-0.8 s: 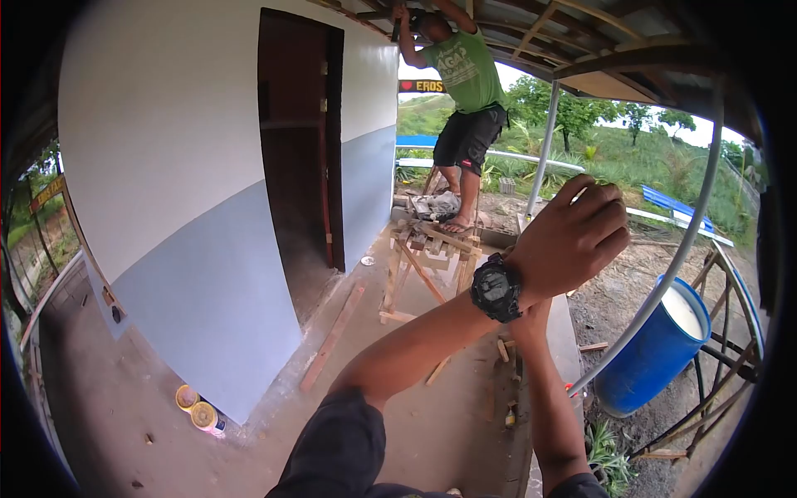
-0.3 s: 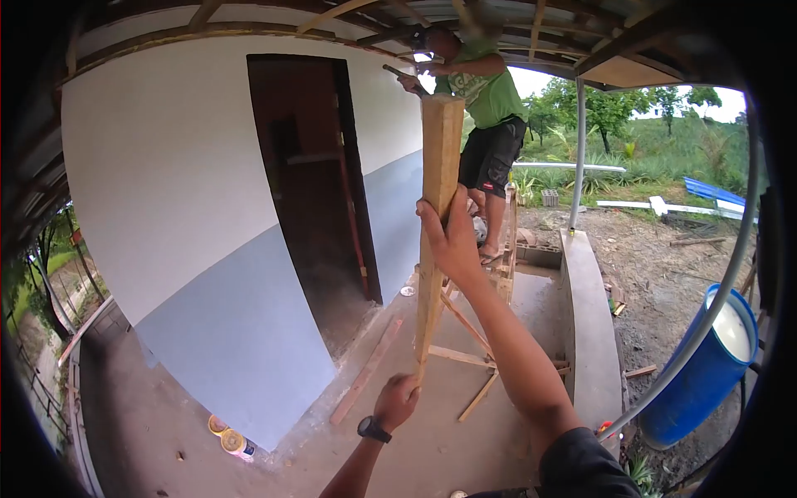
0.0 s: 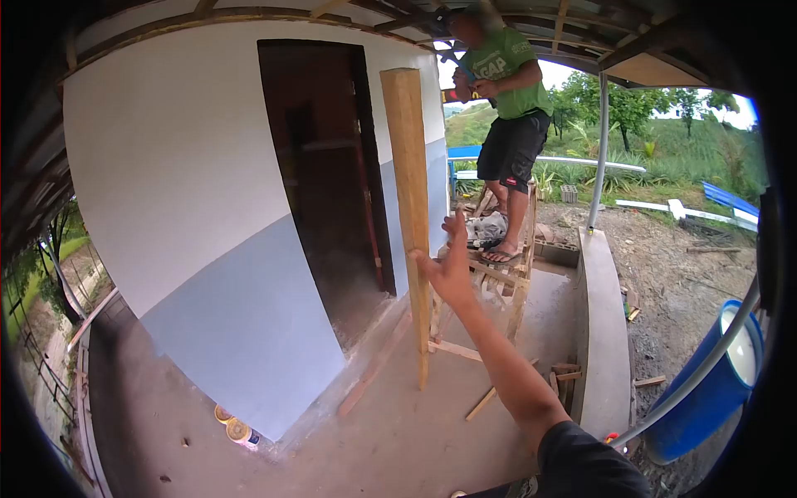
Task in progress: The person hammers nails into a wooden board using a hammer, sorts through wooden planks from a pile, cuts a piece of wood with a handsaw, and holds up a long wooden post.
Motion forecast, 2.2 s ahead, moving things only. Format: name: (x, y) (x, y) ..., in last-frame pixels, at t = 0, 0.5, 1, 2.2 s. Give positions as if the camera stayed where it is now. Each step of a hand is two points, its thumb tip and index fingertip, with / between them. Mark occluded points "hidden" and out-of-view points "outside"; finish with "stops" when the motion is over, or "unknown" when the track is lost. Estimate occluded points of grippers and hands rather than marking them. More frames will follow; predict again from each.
long wooden post: (415, 224) (338, 240) (312, 231) (266, 194)
left hand: outside/(357, 496) (341, 474)/(335, 474) (333, 446)/(319, 436) (235, 392)/(219, 389)
right hand: (410, 255)/(457, 213) (325, 272)/(337, 268) (293, 255)/(308, 254) (248, 223)/(263, 193)

